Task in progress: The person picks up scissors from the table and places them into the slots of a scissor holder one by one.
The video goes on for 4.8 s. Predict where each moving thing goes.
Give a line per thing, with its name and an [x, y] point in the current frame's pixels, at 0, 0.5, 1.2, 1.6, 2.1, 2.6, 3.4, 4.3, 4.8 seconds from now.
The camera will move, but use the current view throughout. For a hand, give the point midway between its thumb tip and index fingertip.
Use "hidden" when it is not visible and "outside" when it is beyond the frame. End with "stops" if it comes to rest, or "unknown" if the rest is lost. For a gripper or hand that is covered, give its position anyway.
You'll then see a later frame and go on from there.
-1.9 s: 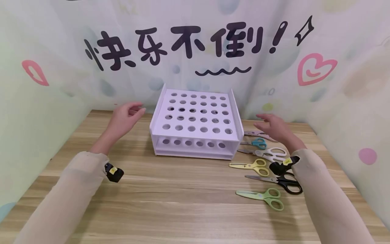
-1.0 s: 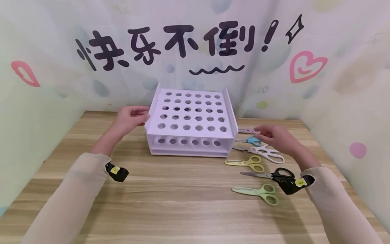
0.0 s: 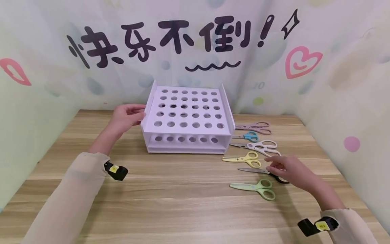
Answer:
light green scissors: [256, 188] [256, 188] [256, 187] [256, 187] [257, 186] [257, 181] [253, 172] [242, 140] [238, 120]
right hand: [264, 165] [271, 185] [268, 195] [268, 194] [268, 194] [271, 185] [269, 168] [257, 134] [253, 114]

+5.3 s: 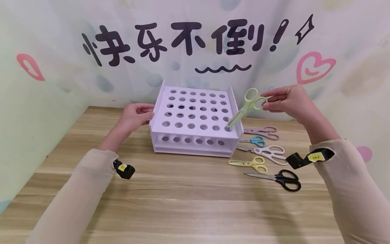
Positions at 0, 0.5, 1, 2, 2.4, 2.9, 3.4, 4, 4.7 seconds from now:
light green scissors: [247, 108] [243, 99] [236, 104] [229, 111] [227, 112] stops
right hand: [262, 101] [257, 92] [246, 96] [236, 106] [234, 108] [234, 111] [233, 111] [243, 109] [264, 123]

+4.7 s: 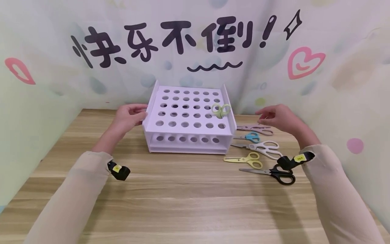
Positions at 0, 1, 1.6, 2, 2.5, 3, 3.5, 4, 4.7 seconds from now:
right hand: [256, 119] [281, 150] [287, 166] [291, 176] [291, 178] [287, 179] stops

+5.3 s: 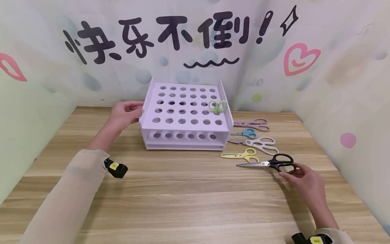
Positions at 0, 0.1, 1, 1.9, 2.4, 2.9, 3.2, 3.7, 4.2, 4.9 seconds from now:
black-handled scissors: [269, 164] [269, 163] [269, 161] [264, 158] [252, 152] [236, 142] [227, 132] [217, 121] [213, 107] [203, 89]
right hand: [284, 168] [284, 167] [289, 160] [283, 153] [268, 144] [251, 134] [242, 123] [230, 108] [227, 90] [215, 71]

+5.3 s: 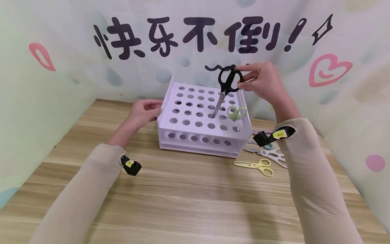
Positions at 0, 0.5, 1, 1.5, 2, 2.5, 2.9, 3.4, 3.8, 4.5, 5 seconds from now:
black-handled scissors: [224, 93] [219, 102] [215, 105] [215, 105] [213, 109] stops
right hand: [237, 78] [230, 89] [225, 92] [225, 92] [220, 98] [220, 99] [220, 98] [232, 90] [250, 97] [268, 126] [274, 142]

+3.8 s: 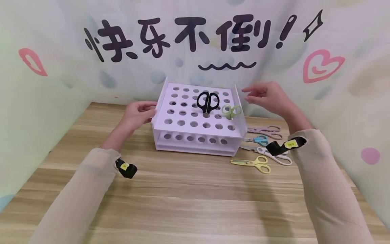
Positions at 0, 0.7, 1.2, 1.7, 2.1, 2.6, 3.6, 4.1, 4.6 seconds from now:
right hand: [243, 96] [262, 124] [269, 139] [271, 155] [271, 164] [266, 168] [263, 169] [264, 170] [268, 168]

